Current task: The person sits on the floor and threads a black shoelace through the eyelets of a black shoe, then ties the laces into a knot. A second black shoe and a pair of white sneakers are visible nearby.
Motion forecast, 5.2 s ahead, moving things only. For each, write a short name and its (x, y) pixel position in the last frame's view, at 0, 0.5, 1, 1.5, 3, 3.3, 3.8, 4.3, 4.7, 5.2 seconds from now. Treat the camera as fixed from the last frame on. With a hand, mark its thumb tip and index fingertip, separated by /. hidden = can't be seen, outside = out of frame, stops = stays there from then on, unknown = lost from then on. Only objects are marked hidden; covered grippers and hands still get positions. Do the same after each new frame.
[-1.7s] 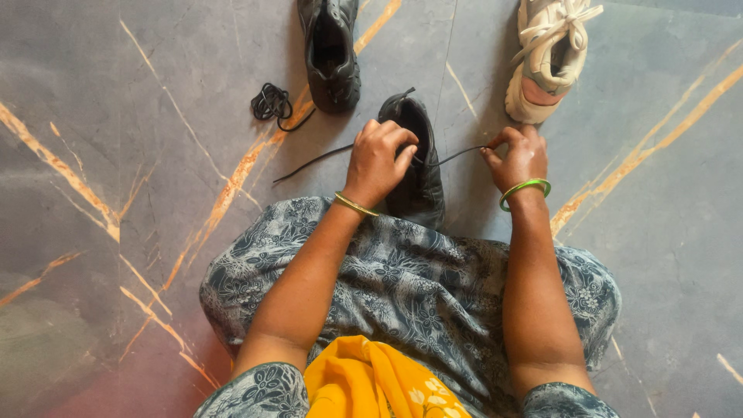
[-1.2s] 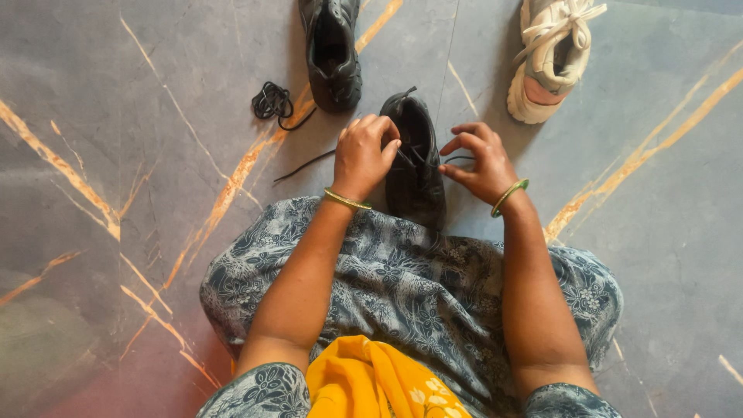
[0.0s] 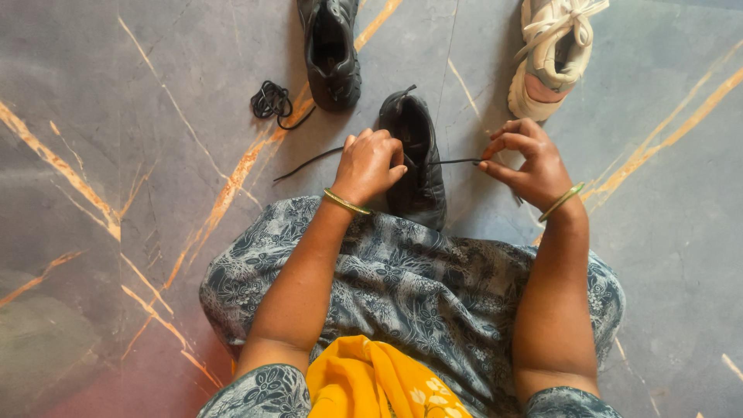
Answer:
black shoe: (413, 159) (413, 159) (413, 159) (413, 159) (410, 159) (409, 162) (407, 168) (407, 175) (399, 186) (406, 206)
left hand: (403, 170)/(393, 168) (401, 168)/(393, 167) (404, 170)/(396, 166) (405, 168)/(395, 163) (414, 181)/(417, 133) (418, 190)/(414, 132) (417, 186)/(415, 131) (419, 187)/(417, 128) (410, 170)/(409, 138) (394, 162)/(386, 160)
right hand: (482, 169)/(489, 155) (487, 165)/(495, 149) (437, 174)/(443, 160) (437, 165)/(439, 154) (438, 165)/(439, 139) (424, 205)/(423, 130) (423, 202)/(427, 129) (422, 201)/(431, 128) (425, 192)/(436, 145) (454, 170)/(458, 166)

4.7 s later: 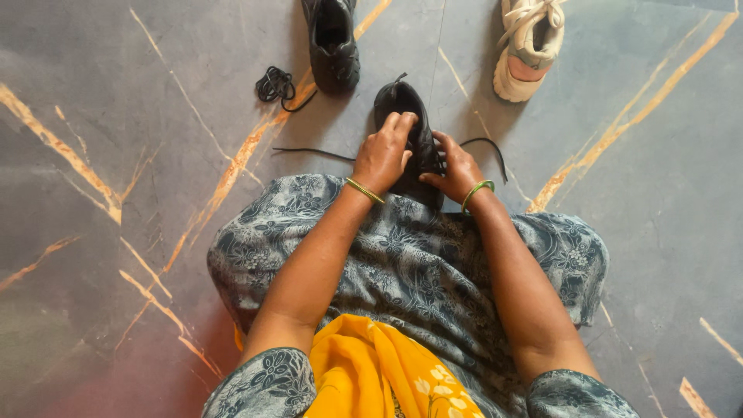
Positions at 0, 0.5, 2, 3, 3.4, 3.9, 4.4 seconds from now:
black shoelace: (424, 151) (421, 143) (439, 226) (442, 265) stops
black shoe: (410, 144) (420, 157) stops
left hand: (411, 152)/(412, 120) (397, 144)/(389, 143) (394, 297)/(388, 291) (454, 300)/(450, 295) (452, 293)/(451, 294) (453, 287)/(441, 285) (450, 286)/(450, 271)
right hand: (424, 178)/(434, 132) (451, 157)/(455, 152) (515, 274)/(518, 256) (468, 269)/(485, 267) (467, 265)/(475, 254) (461, 279)/(463, 270) (463, 277)/(464, 272)

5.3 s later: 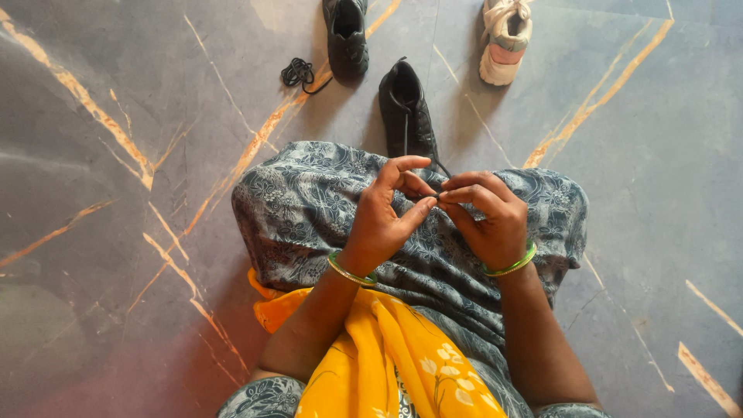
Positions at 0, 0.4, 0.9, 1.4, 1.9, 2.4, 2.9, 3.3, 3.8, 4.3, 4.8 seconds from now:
black shoelace: (432, 174) (437, 179) (435, 183) (432, 176) (428, 154) (423, 136) (420, 127) (417, 124) (410, 137) (404, 141) (402, 141)
left hand: (432, 201)/(426, 160) (432, 194)/(438, 178) (429, 197)/(432, 169) (403, 177)/(402, 152) (359, 159)/(356, 133) (310, 146)/(304, 119) (266, 135)/(260, 110) (242, 135)/(238, 112) (343, 119)/(340, 99) (388, 151)/(388, 135) (388, 144)/(387, 134)
right hand: (441, 203)/(447, 195) (447, 195)/(457, 195) (440, 197)/(449, 195) (462, 189)/(474, 188) (509, 164)/(522, 165) (557, 143)/(568, 146) (588, 130)/(599, 135) (605, 130)/(618, 135) (502, 123)/(509, 115) (418, 143)/(419, 134) (416, 142)/(419, 135)

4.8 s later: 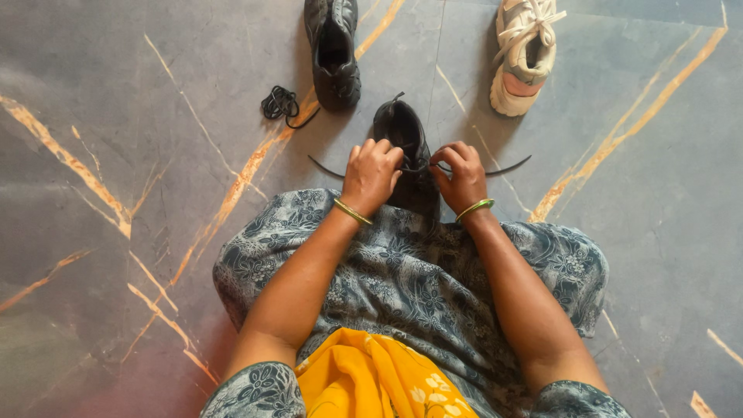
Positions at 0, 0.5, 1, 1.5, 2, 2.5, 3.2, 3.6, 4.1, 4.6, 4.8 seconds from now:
left hand: (399, 172)/(396, 163) (382, 171)/(381, 168) (367, 167)/(369, 163) (363, 170)/(367, 167) (407, 178)/(398, 163) (406, 173)/(398, 168) (406, 177)/(401, 174) (404, 178)/(397, 177) (398, 177)/(393, 178) stops
right hand: (433, 168)/(436, 161) (447, 164)/(452, 158) (456, 161)/(459, 158) (454, 166)/(458, 162) (429, 174)/(432, 162) (426, 172)/(429, 167) (427, 169)/(428, 165) (430, 168)/(431, 166) (433, 168)/(433, 166) stops

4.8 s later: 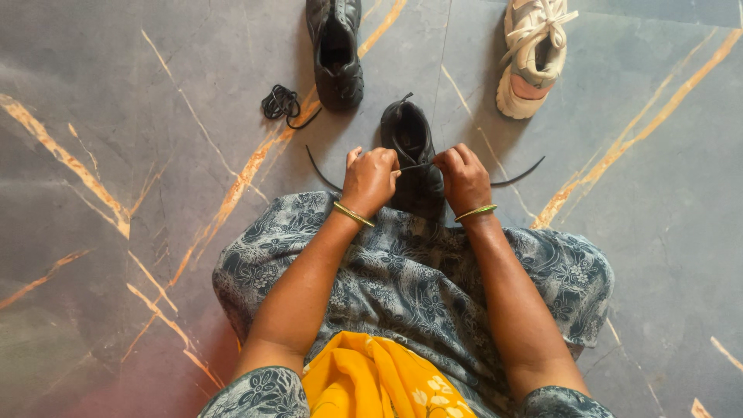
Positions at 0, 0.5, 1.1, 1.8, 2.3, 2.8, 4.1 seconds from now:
black shoelace: (417, 166) (417, 166) (416, 167) (428, 167) (431, 158) stops
left hand: (398, 171)/(392, 173) (398, 170)/(392, 172) (396, 169)/(391, 166) (418, 163)/(412, 163) (423, 150)/(424, 154) (432, 156)/(431, 156) (430, 167)/(421, 163)

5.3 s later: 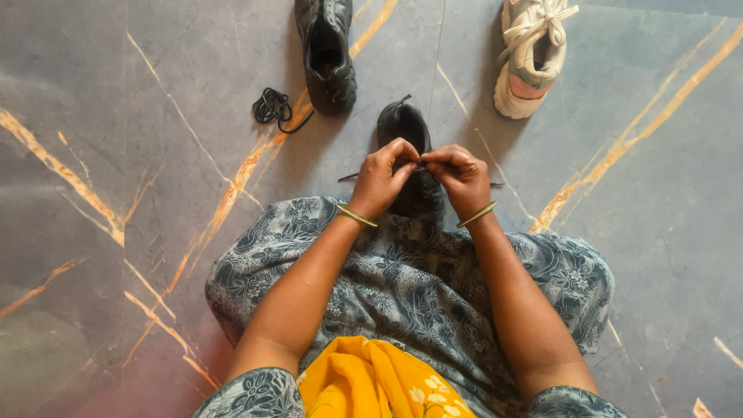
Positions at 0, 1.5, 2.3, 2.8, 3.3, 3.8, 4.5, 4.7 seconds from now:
left hand: (415, 164)/(412, 158) (412, 165)/(420, 156) (399, 154)/(401, 150) (392, 149)/(393, 146) (394, 147)/(391, 138) (392, 128)/(377, 91) (401, 163)/(403, 149) (403, 170)/(409, 153)
right hand: (430, 166)/(426, 158) (423, 171)/(429, 169) (426, 168)/(432, 167) (434, 189)/(438, 187) (436, 177)/(439, 173) (427, 186)/(433, 174) (429, 189)/(434, 180) (432, 190)/(436, 181)

